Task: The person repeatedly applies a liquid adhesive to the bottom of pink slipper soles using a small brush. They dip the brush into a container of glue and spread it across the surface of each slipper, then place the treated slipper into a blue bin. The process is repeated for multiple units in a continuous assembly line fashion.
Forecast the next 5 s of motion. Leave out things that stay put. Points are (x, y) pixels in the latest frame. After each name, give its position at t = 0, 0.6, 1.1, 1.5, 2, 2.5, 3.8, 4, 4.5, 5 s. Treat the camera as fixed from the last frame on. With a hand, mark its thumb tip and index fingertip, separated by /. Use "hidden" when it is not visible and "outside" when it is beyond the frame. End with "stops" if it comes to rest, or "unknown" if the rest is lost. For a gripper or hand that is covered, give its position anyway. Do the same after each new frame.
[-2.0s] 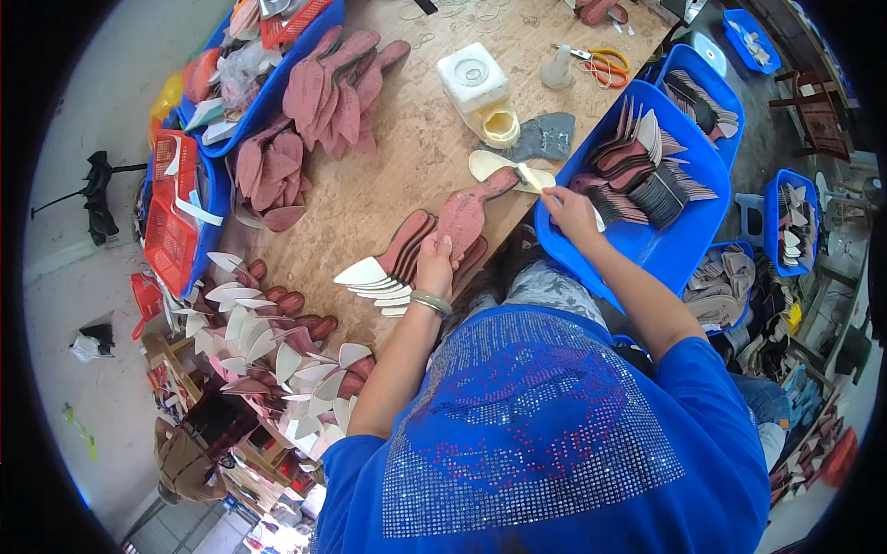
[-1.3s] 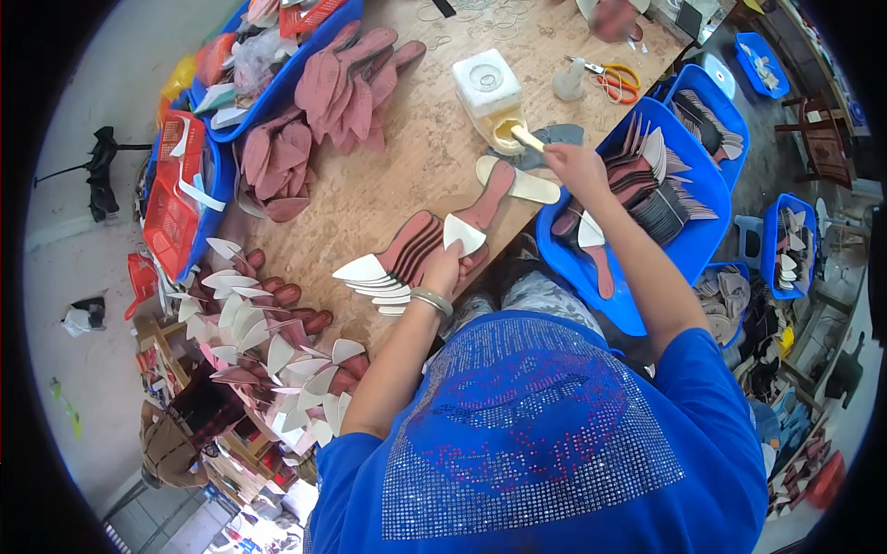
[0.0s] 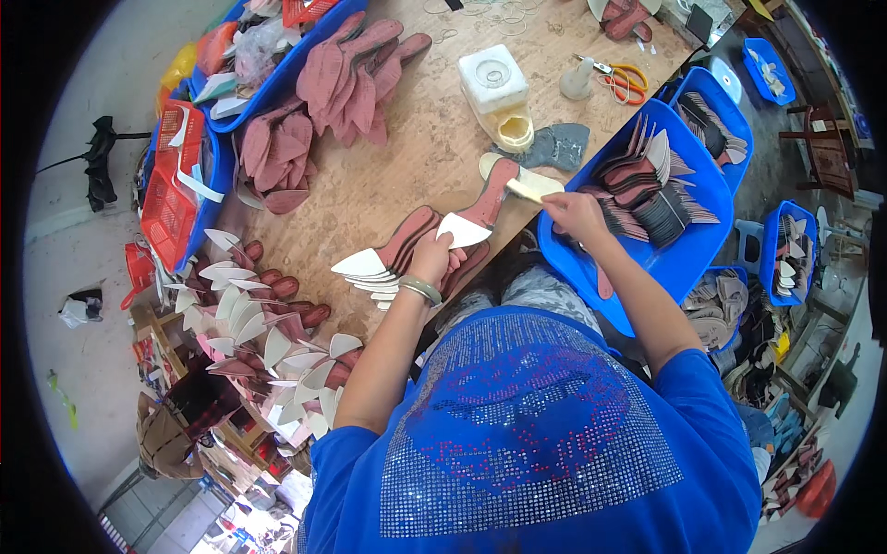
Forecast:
small cream-handled glue brush: (528, 193) (496, 195) (494, 199) (521, 162) (506, 235) (477, 215) (503, 205) (495, 204) (505, 197) (521, 174)
pink sole with white pointed toe: (480, 212) (479, 209) (480, 208) (477, 207) (479, 208) (482, 208) (337, 209) (236, 213) (258, 194) (279, 222)
left hand: (451, 236)/(458, 241) (454, 232)/(460, 238) (453, 232)/(458, 236) (447, 229)/(456, 233) (449, 230)/(458, 234) (457, 232)/(464, 235) (327, 243)/(331, 235) (255, 239)/(247, 239) (291, 205)/(277, 189) (372, 288)/(370, 263)
right hand: (549, 205)/(548, 200) (516, 205)/(515, 201) (515, 210)/(514, 204) (537, 172)/(536, 168) (525, 246)/(523, 244) (497, 228)/(496, 221) (531, 214)/(521, 212) (524, 217)/(515, 213) (531, 216)/(523, 210) (549, 189)/(543, 186)

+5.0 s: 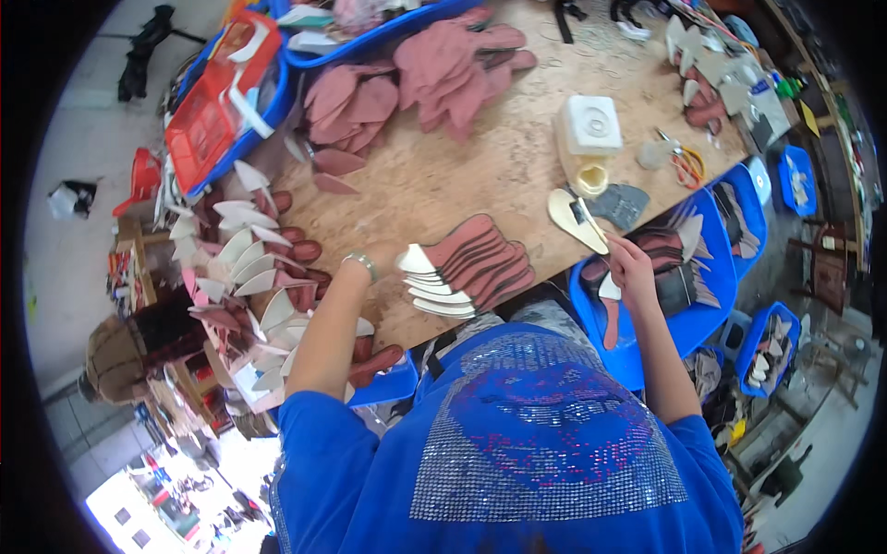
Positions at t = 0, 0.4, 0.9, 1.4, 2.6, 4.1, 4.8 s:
small cream-handled glue brush: (592, 222) (606, 186) (606, 195) (559, 254) (543, 241) (542, 267) (731, 147)
pink sole with white pointed toe: (443, 245) (450, 238) (532, 256) (527, 254) (527, 253) (530, 244) (528, 231)
left hand: (403, 278)/(405, 252) (418, 248)/(417, 243) (506, 261)/(512, 259) (503, 265)/(511, 267) (498, 255)/(494, 252) (503, 257)/(510, 259) (506, 258)/(497, 265)
right hand: (613, 244)/(606, 239) (618, 200)/(617, 198) (615, 213)/(617, 214) (578, 275)/(574, 266) (563, 262)/(562, 252) (568, 285)/(565, 275) (732, 156)/(730, 164)

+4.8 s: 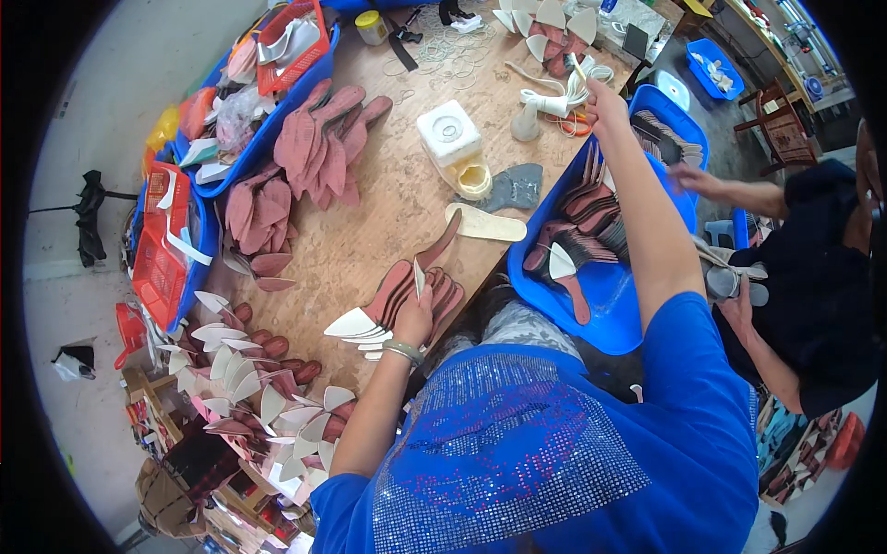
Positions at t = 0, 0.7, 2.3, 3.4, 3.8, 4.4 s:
small cream-handled glue brush: (579, 71) (477, 178) (454, 236) (469, 254) (439, 271) (405, 256)
pink sole with white pointed toe: (430, 256) (441, 269) (436, 267) (438, 268) (404, 262) (260, 290)
left hand: (427, 288)/(426, 298) (430, 296)/(438, 307) (427, 294)/(429, 314) (426, 290)/(432, 301) (400, 300)/(409, 310) (283, 307)/(279, 311)
right hand: (586, 78)/(588, 86) (489, 181)/(494, 184) (475, 240)/(473, 238) (493, 261)/(490, 256) (467, 277)/(464, 271) (434, 261)/(432, 256)

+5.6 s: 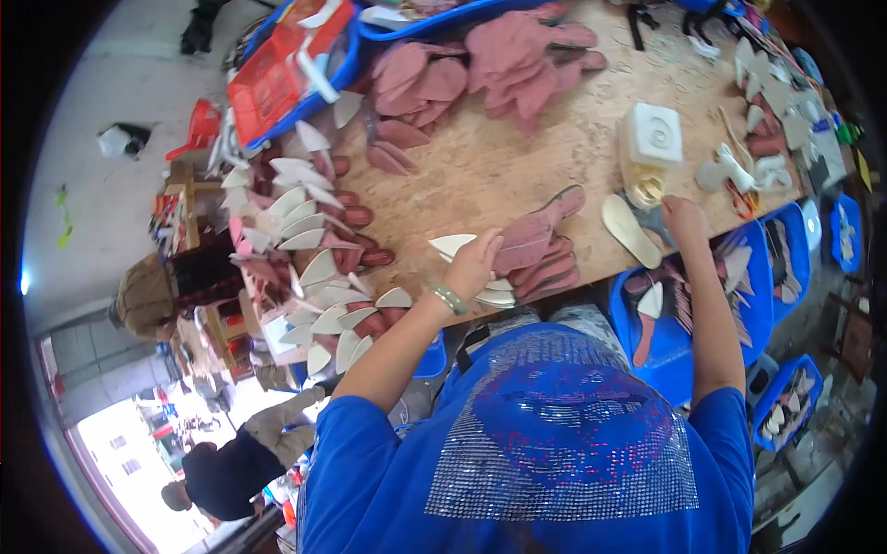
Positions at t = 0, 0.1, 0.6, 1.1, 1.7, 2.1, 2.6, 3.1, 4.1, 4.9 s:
small cream-handled glue brush: (656, 197) (653, 194) (652, 235) (614, 254) (629, 223) (601, 240) (633, 247) (617, 262) (638, 247) (633, 227)
pink sole with white pointed toe: (528, 235) (543, 240) (578, 255) (571, 256) (577, 250) (571, 254) (571, 251) (567, 247) (577, 248) (574, 265)
left hand: (502, 241)/(505, 239) (512, 247)/(516, 245) (558, 259)/(565, 258) (553, 264)/(564, 264) (561, 257)/(562, 257) (554, 255)/(550, 254) (555, 254)/(561, 257) (567, 264)/(555, 254) (555, 268)/(560, 276) (545, 289)/(546, 300)
right hand: (666, 204)/(667, 203) (664, 203)/(666, 206) (665, 259)/(666, 251) (629, 279)/(628, 269) (637, 244)/(637, 239) (624, 259)/(621, 249) (640, 269)/(640, 265) (639, 285)/(631, 279) (653, 266)/(651, 260) (652, 248)/(651, 241)

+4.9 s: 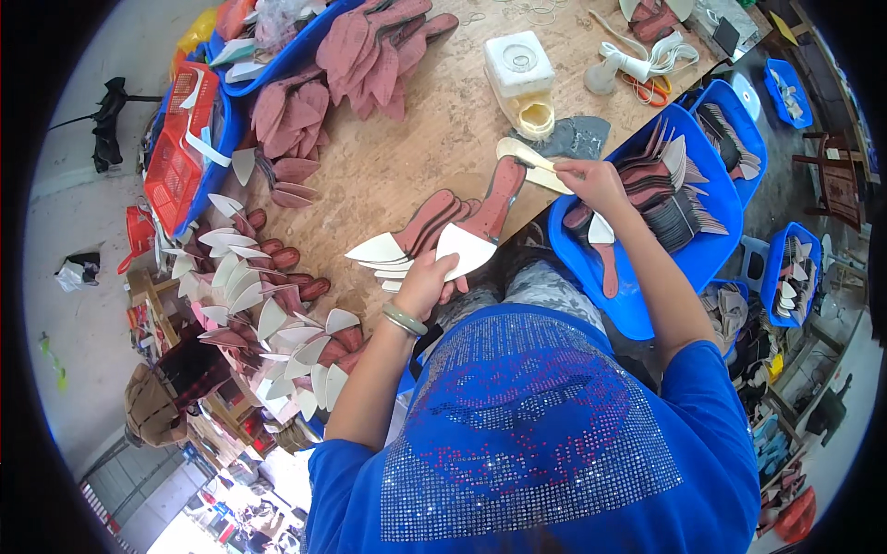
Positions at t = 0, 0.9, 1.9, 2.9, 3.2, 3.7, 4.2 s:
small cream-handled glue brush: (535, 161) (489, 207) (502, 221) (491, 165) (454, 217) (478, 140) (498, 148)
pink sole with white pointed toe: (484, 222) (479, 216) (467, 202) (471, 216) (468, 209) (419, 211) (271, 189)
left hand: (457, 256)/(465, 266) (459, 251)/(466, 260) (449, 234)/(458, 239) (450, 250)/(457, 256) (454, 246)/(463, 247) (404, 251)/(416, 254) (304, 199)/(298, 199)
right hand: (563, 174)/(560, 168) (518, 220)/(514, 211) (531, 231)/(528, 223) (520, 180)/(517, 172) (482, 228)/(478, 222) (504, 159)/(504, 150) (529, 170)/(528, 159)

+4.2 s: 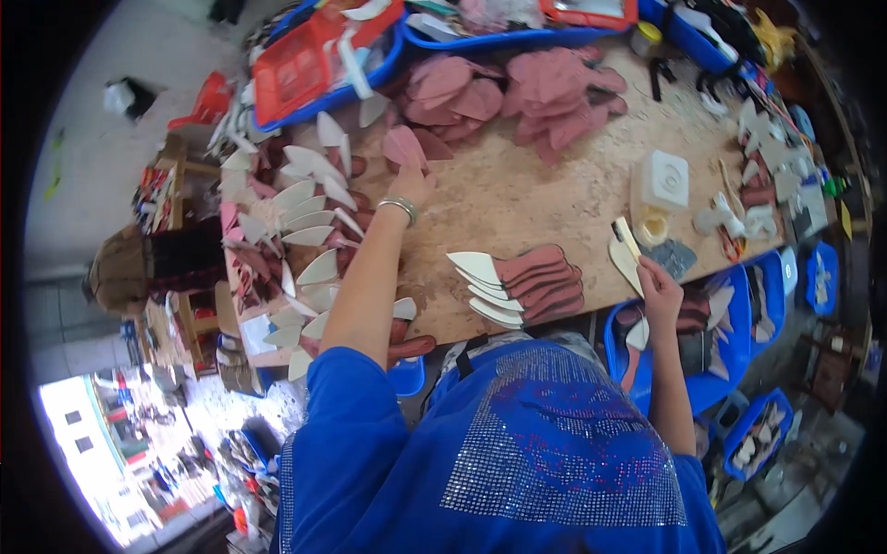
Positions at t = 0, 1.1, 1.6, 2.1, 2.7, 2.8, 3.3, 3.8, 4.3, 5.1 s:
small cream-handled glue brush: (629, 241) (669, 243) (658, 233) (661, 247) (618, 290) (623, 284) (636, 264) (615, 271) (635, 286) (660, 256)
pink sole with white pointed toe: (405, 148) (423, 141) stops
pink sole with white pointed toe: (506, 266) (508, 273) (513, 270) (590, 287) (587, 284) (585, 281) (585, 276) (585, 281) (588, 279) (583, 268)
left hand: (434, 178)/(423, 173) (466, 300)/(469, 283) (477, 283)/(478, 272) (571, 292)/(572, 287) (568, 291)/(574, 293) (565, 289)/(572, 292) (564, 281)/(563, 282) (568, 285)/(561, 281) (570, 282)/(572, 284) (573, 292)/(559, 265)
right hand: (644, 271)/(645, 262) (678, 263)/(677, 257) (669, 246)/(667, 244) (668, 267)/(669, 267) (631, 314)/(629, 305) (633, 308)/(633, 300) (643, 282)/(641, 279) (631, 292)/(628, 285) (637, 305)/(636, 301) (666, 278)/(665, 273)

